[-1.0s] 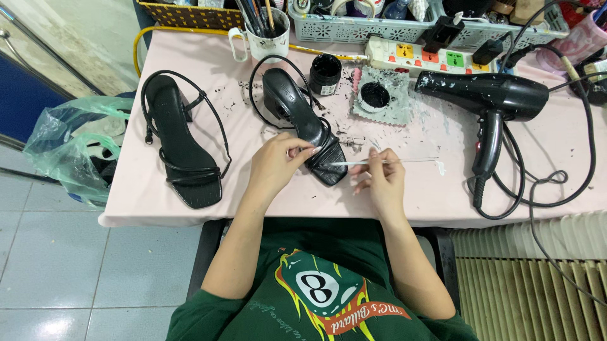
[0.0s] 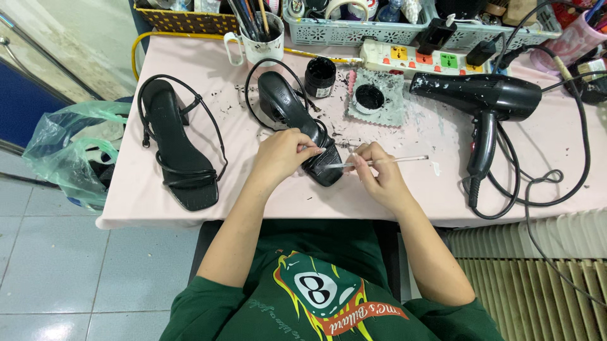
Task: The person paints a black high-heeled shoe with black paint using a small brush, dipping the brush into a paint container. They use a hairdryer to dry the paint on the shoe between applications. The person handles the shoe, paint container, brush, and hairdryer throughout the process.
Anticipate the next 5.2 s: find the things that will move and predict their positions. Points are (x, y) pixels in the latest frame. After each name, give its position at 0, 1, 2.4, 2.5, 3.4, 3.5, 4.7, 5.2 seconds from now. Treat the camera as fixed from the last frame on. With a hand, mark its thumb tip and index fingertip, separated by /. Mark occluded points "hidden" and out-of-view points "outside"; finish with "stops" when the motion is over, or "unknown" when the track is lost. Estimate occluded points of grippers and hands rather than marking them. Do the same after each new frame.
small thin paintbrush: (377, 162) (385, 129) stops
black hairdryer: (482, 99) (482, 95) (433, 123) (432, 123) (410, 146) (412, 145) (461, 107) (481, 102)
right hand: (355, 157)/(360, 164) (469, 134)/(487, 133) (438, 166)/(448, 145) (438, 165)/(448, 148) (418, 182)/(423, 165) (420, 182)/(425, 165) (452, 153)/(467, 135) (467, 141)/(475, 137)

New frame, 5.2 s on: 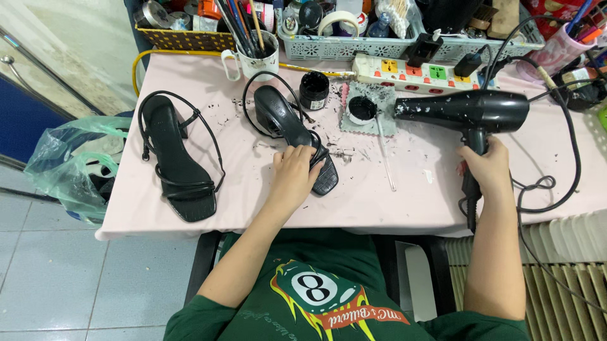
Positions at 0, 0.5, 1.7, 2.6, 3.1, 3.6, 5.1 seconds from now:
black high-heeled sandal: (293, 133) (274, 129) (271, 155) (288, 154) (307, 162) (309, 161) (325, 156)
left hand: (322, 165)/(314, 154) (289, 151)/(288, 150) (237, 166)/(250, 156) (255, 163)/(268, 167) (288, 183)/(292, 185) (281, 188)/(278, 181) (278, 189)/(283, 174)
right hand: (460, 149)/(468, 145) (420, 133)/(429, 122) (302, 189)/(291, 176) (326, 157)/(349, 125) (326, 162)/(348, 129) (341, 155)/(367, 133) (353, 166)/(379, 119)

